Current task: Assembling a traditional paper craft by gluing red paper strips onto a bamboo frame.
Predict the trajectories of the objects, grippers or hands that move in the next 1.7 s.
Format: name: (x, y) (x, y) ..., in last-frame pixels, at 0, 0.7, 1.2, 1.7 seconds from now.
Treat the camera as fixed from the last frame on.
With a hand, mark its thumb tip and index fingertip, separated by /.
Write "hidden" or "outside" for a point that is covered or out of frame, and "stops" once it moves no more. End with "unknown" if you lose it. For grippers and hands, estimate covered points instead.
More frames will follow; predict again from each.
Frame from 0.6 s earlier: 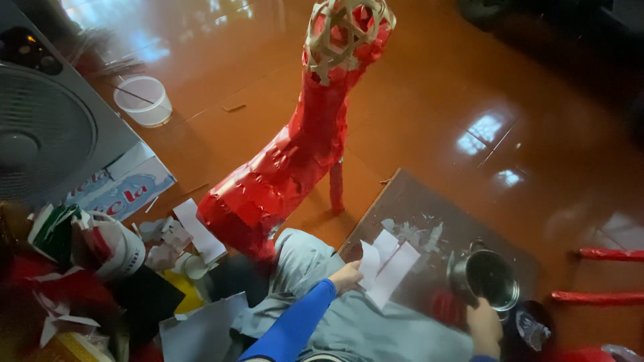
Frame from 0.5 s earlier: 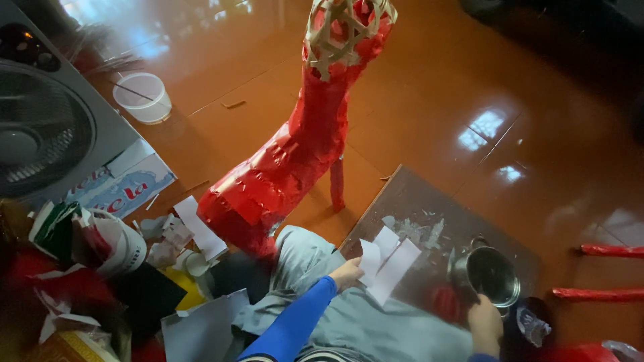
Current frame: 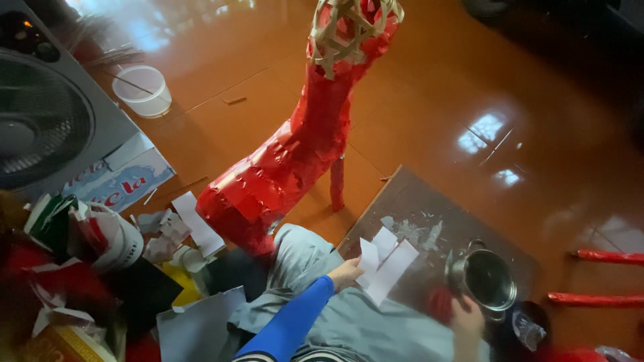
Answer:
thin glue brush: hidden (485, 287) (529, 268) (508, 258)
right hand: (455, 298)/(462, 295) (456, 301)/(458, 294) (497, 279)/(486, 276) (479, 276)/(466, 268)

